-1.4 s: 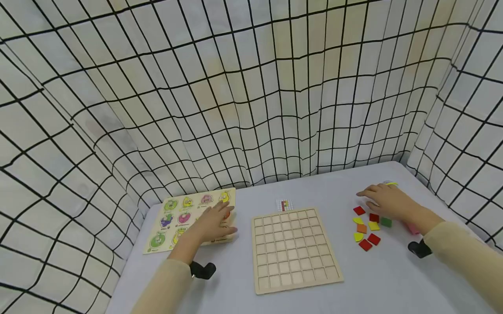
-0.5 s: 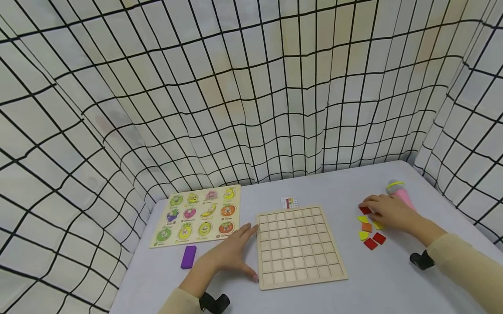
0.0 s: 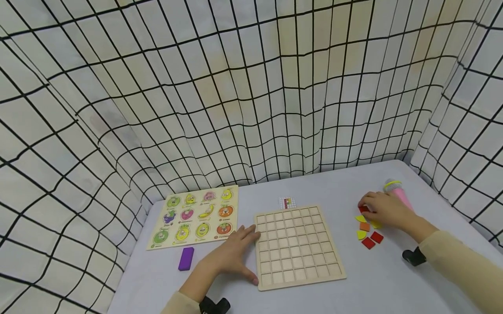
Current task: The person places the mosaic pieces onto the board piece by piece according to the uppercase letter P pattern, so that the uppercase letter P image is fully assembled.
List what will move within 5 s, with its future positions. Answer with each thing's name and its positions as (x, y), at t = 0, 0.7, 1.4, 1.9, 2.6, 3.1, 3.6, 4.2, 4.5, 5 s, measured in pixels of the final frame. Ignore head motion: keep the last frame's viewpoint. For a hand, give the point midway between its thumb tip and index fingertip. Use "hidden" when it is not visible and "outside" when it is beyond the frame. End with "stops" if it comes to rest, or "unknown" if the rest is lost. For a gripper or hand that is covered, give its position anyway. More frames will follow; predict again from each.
red square tile: (363, 209) (332, 211) (320, 213) (304, 219) (293, 219) (290, 219) (286, 220) (282, 222) stops
right hand: (350, 211) (319, 213) (308, 214) (295, 218) (284, 218) (280, 219) (275, 220) (271, 222) (274, 222) (273, 226)

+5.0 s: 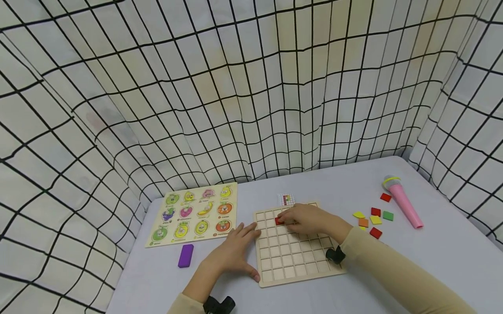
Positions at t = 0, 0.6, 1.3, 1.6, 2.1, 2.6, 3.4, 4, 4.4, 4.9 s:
red square tile: (368, 237) (368, 237) (368, 237) (368, 237) (368, 237) (369, 239) (365, 264) (357, 256) (347, 251) (335, 244)
right hand: (272, 223) (278, 226) (304, 231) (320, 236) (342, 242) (352, 241) (353, 264) (345, 258) (336, 253) (322, 245)

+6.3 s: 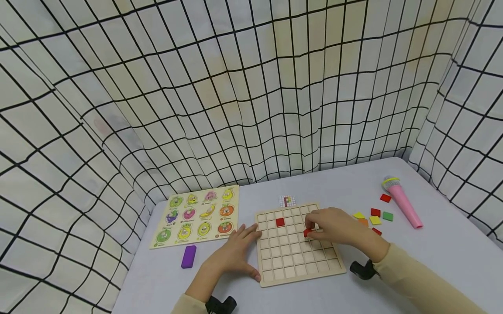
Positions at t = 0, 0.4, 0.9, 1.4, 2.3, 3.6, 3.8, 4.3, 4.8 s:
red square tile: (307, 232) (301, 232) (293, 229) (286, 230) (282, 231) stops
red square tile: (377, 231) (377, 231) (377, 231) (377, 231) (377, 231) hidden hidden (374, 234) (375, 242)
right hand: (299, 232) (292, 231) (283, 227) (276, 229) (274, 230) (308, 236) (323, 238) (361, 242) (364, 250)

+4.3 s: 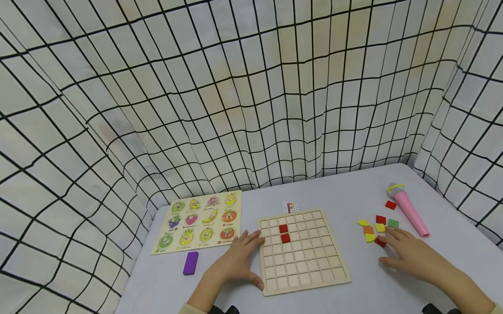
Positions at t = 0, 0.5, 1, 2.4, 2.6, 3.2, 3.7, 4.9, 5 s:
red square tile: (380, 242) (381, 250) (377, 262) (322, 226) (311, 226) (300, 230) (290, 235) (287, 246) (286, 247)
right hand: (366, 250) (370, 258) (366, 265) (313, 225) (302, 225) (289, 230) (282, 234) (277, 249) (277, 248)

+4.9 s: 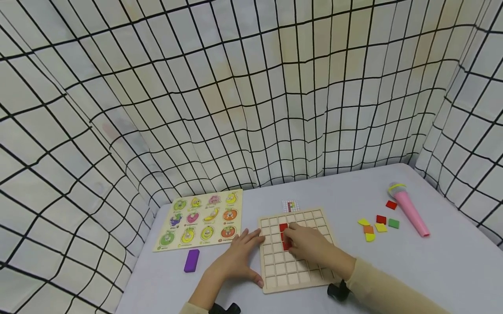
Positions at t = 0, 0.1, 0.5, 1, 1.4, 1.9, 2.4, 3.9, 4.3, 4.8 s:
red square tile: (381, 219) (381, 219) (381, 219) (381, 219) (381, 219) (383, 224) (386, 228) (386, 241) (384, 239) (381, 243)
right hand: (278, 247) (277, 247) (278, 252) (289, 257) (330, 234) (362, 226) (370, 228) (366, 230) (373, 238) (368, 239)

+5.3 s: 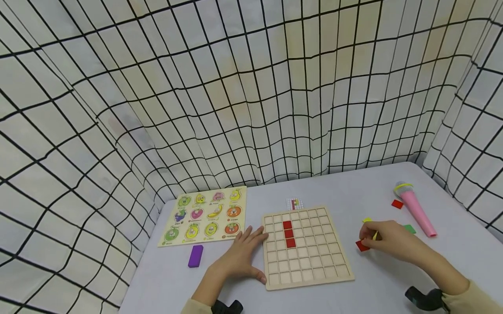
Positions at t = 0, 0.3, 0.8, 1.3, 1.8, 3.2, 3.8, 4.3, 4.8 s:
red square tile: (362, 245) (342, 248) (311, 247) (293, 248) (293, 252) stops
right hand: (350, 242) (331, 244) (303, 243) (286, 243) (285, 247) (287, 245) (321, 222) (357, 208) (374, 211)

